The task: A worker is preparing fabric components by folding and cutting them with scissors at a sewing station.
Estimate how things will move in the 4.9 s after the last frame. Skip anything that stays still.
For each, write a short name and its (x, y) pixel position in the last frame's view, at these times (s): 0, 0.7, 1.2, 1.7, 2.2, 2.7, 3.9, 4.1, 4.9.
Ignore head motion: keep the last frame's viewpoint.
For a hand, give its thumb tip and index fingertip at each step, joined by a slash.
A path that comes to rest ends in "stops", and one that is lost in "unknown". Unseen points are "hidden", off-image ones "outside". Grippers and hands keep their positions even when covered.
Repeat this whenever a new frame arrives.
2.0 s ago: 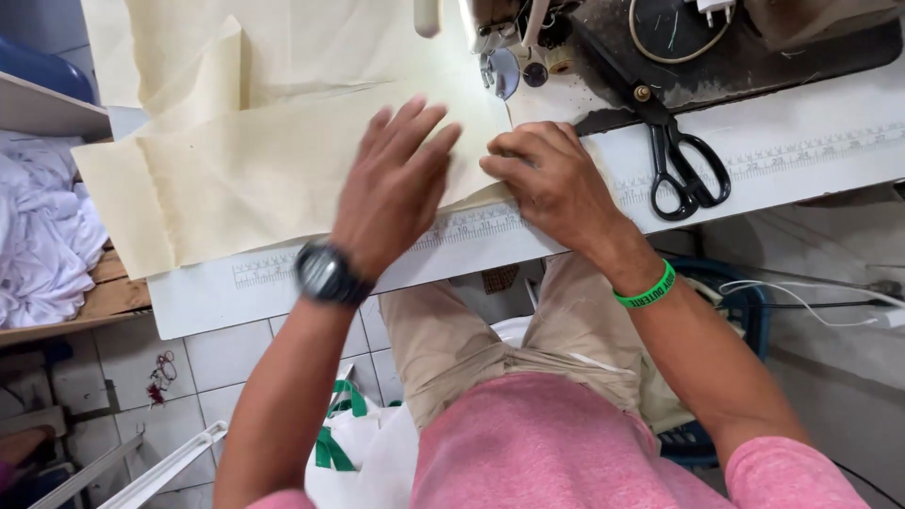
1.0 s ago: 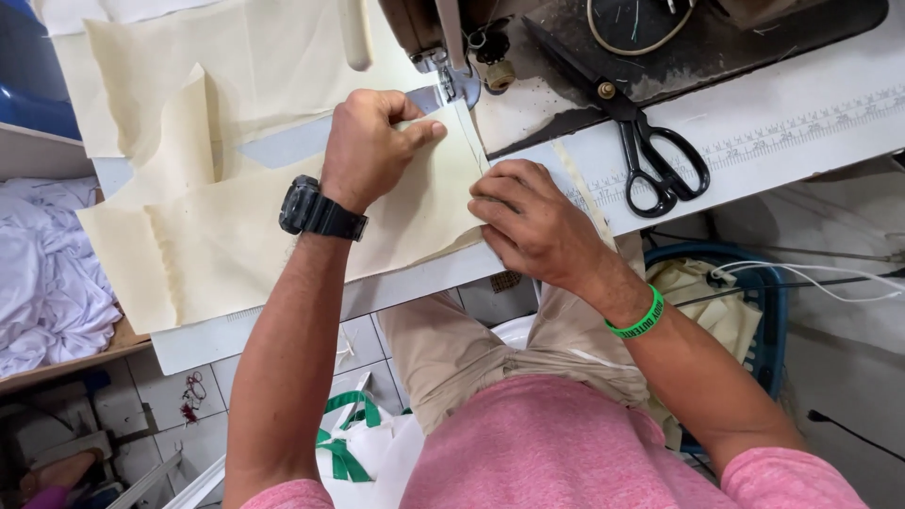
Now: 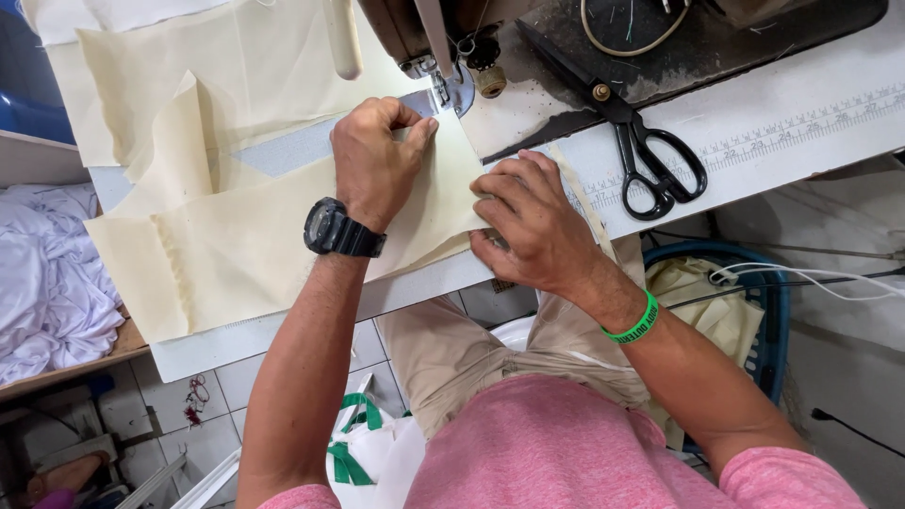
cream fabric strip: (269, 240) (266, 236) (265, 227) (265, 224) (260, 221) (271, 221) (248, 214) (247, 212) (239, 199)
left hand: (426, 119)/(416, 128) (426, 100)/(413, 111) (467, 164)/(430, 112) (470, 159)/(430, 107) (465, 156)/(421, 96) (468, 206)/(466, 201) (452, 194)/(442, 167) (455, 192)/(443, 165) (443, 160)/(437, 133)
right hand: (470, 222)/(475, 211) (470, 220)/(469, 198) (703, 77)/(722, 55) (763, 42)/outside (666, 119)/(747, 36) (496, 224)/(496, 216) (465, 235)/(465, 213) (465, 232)/(464, 213) (461, 205)/(459, 179)

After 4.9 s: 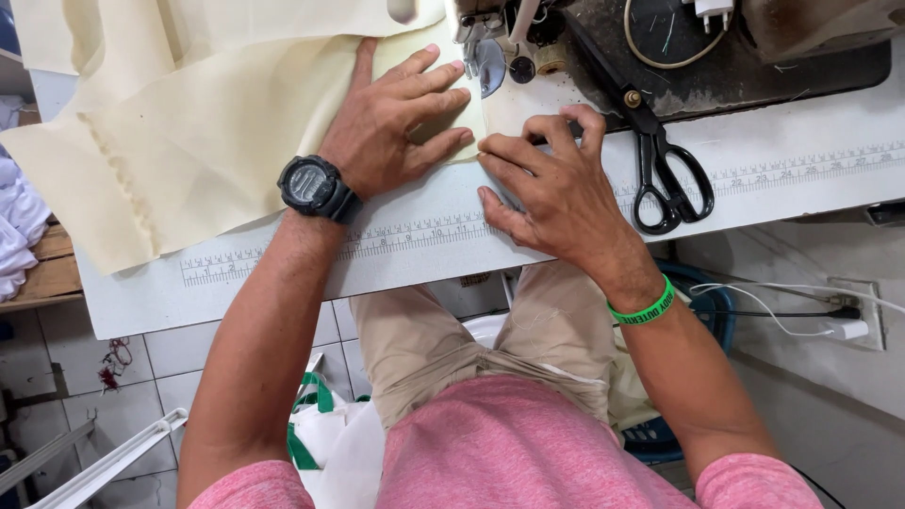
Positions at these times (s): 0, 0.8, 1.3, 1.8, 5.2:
cream fabric strip: (233, 134) (214, 93) (194, 83) (186, 90) hidden
left hand: (467, 134)/(465, 104) (461, 81)/(454, 51) (450, 46)/(441, 22) (450, 46)/(444, 13) outside
right hand: (481, 185)/(484, 157) (473, 151)/(484, 105) (693, 94)/(746, 40) (766, 81)/outside (415, 243)/(410, 199)

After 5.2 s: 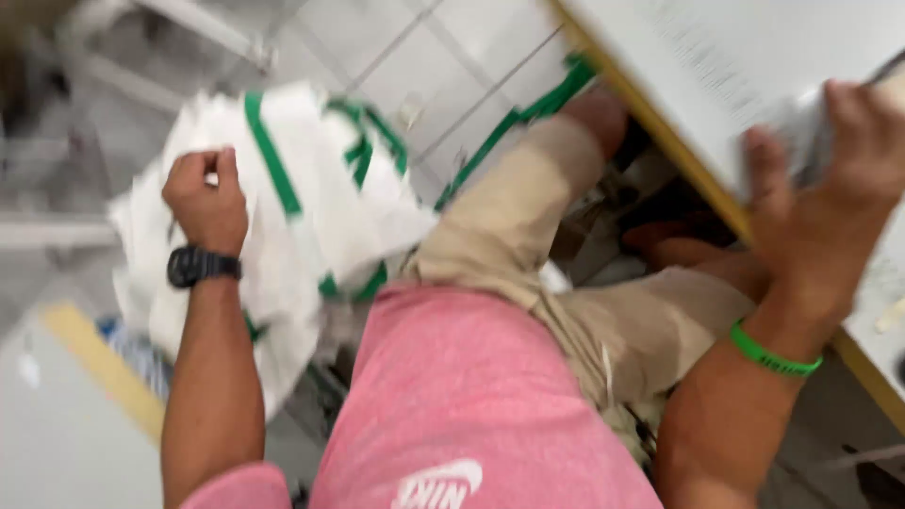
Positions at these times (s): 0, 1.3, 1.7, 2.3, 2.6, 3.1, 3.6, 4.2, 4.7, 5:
long white fabric strip: (156, 240) (145, 181) (331, 136) outside outside outside outside outside outside outside
left hand: (229, 159)/(228, 160) (97, 197)/(91, 212) unknown

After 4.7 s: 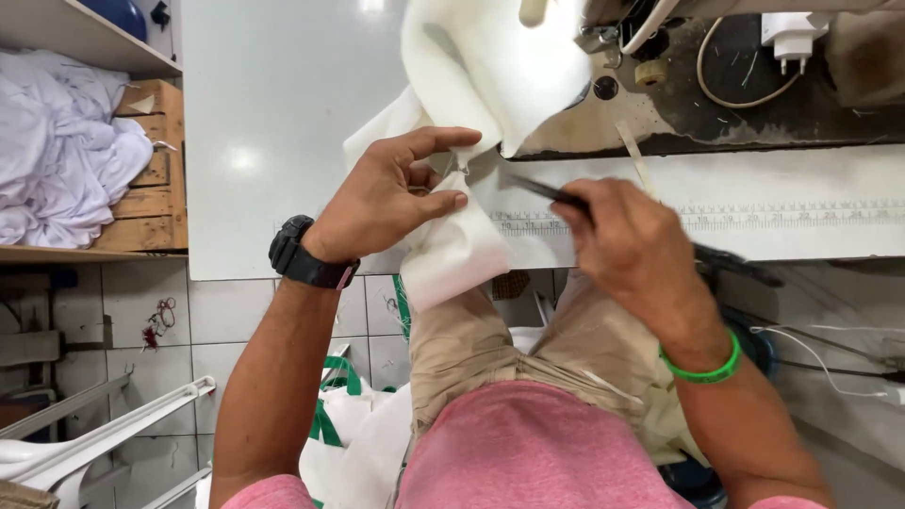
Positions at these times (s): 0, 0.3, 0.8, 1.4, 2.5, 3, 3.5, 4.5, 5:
long white fabric strip: (460, 113) (480, 126) (470, 97) (445, 107) (371, 182) (454, 175) (470, 192) (354, 190) (366, 251)
black tailor scissors: (622, 223) (611, 224) (731, 213) (773, 207) (773, 207) hidden hidden (813, 225) (799, 259)
left hand: (460, 200)/(479, 134) (477, 215)/(495, 144) (460, 197)/(478, 95) (418, 311)/(431, 305) (48, 166)/(8, 142) (150, 217)/(143, 186) (105, 172)/(82, 111) (513, 234)/(523, 217) (530, 261)/(509, 192)
right hand: (564, 203)/(571, 185) (522, 206)/(535, 184) (687, 200)/(628, 164) (543, 145)/(605, 93) (769, 145)/(731, 127) unknown

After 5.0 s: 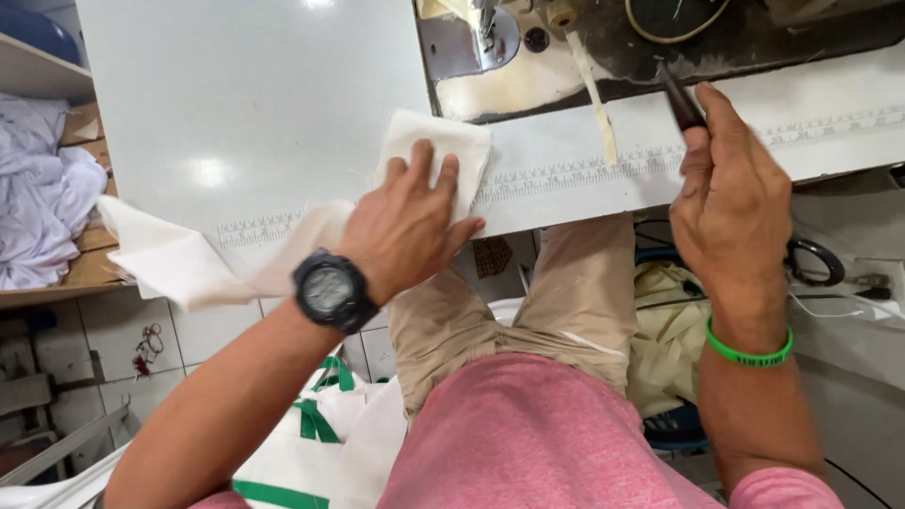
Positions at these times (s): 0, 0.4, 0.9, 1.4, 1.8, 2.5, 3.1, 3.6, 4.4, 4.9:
long white fabric strip: (311, 240) (327, 321) (504, 171) (494, 227) (481, 241) (491, 231) (489, 250) (505, 261) stops
black tailor scissors: (735, 184) (640, 242) (633, 248) (611, 237) (603, 246) (601, 256) (600, 251) (594, 248) (600, 248) (625, 256)
left hand: (482, 228)/(451, 162) (518, 211)/(504, 189) (549, 204)/(530, 176) (509, 173)/(503, 155) (515, 185)/(508, 174) (514, 198)/(506, 199) (529, 207)/(520, 206) (525, 208)/(520, 213) (523, 215)/(511, 230) (524, 221)/(512, 233)
right hand: (707, 139)/(703, 101) (599, 217)/(601, 214) (571, 214)/(594, 198) (563, 195)/(588, 186) (563, 207)/(587, 192) (554, 226)/(581, 209) (553, 219)/(580, 202) (550, 216)/(576, 199) (554, 211)/(584, 202) (568, 222)/(605, 214)

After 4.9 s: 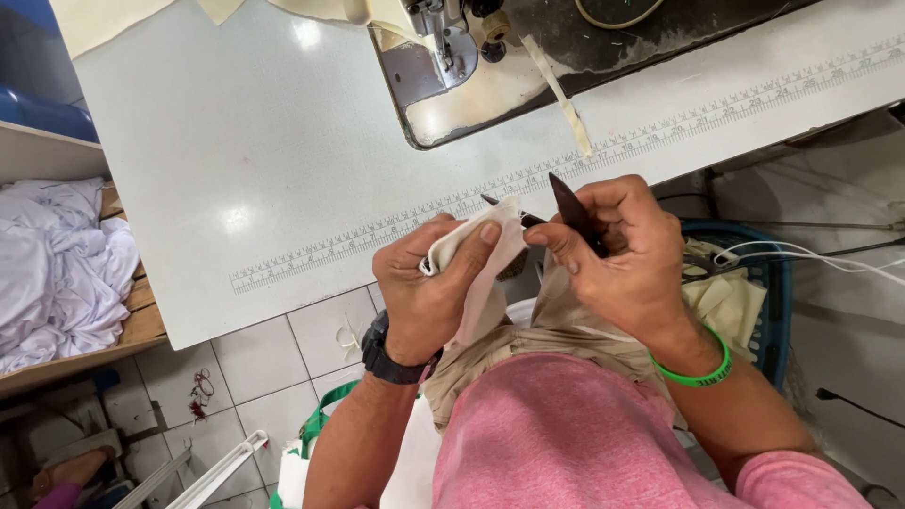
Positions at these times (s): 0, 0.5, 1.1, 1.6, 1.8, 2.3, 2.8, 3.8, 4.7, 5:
long white fabric strip: (484, 276) (486, 274) (487, 274) (487, 284) (493, 278) (467, 309) (472, 278) (328, 165) (306, 229) (317, 231)
black tailor scissors: (601, 246) (593, 248) (580, 240) (581, 244) (581, 244) (737, 192) (590, 225) (593, 256) (632, 260) (639, 241)
left hand: (494, 229)/(486, 242) (502, 218)/(496, 217) (496, 231)/(488, 220) (497, 234)/(488, 228) (497, 228)/(493, 225) (443, 255)/(442, 260) (465, 268)/(445, 252) (112, 182)/(122, 135) (496, 231)/(495, 218) (501, 223)/(497, 215)
right hand: (540, 222)/(574, 208) (537, 218)/(567, 204) (527, 230)/(547, 204) (536, 231)/(557, 203) (531, 227)/(556, 201) (713, 135)/(757, 146) (509, 235)/(519, 240) (515, 228)/(544, 205) (609, 206)/(596, 224) (595, 226)/(603, 232)

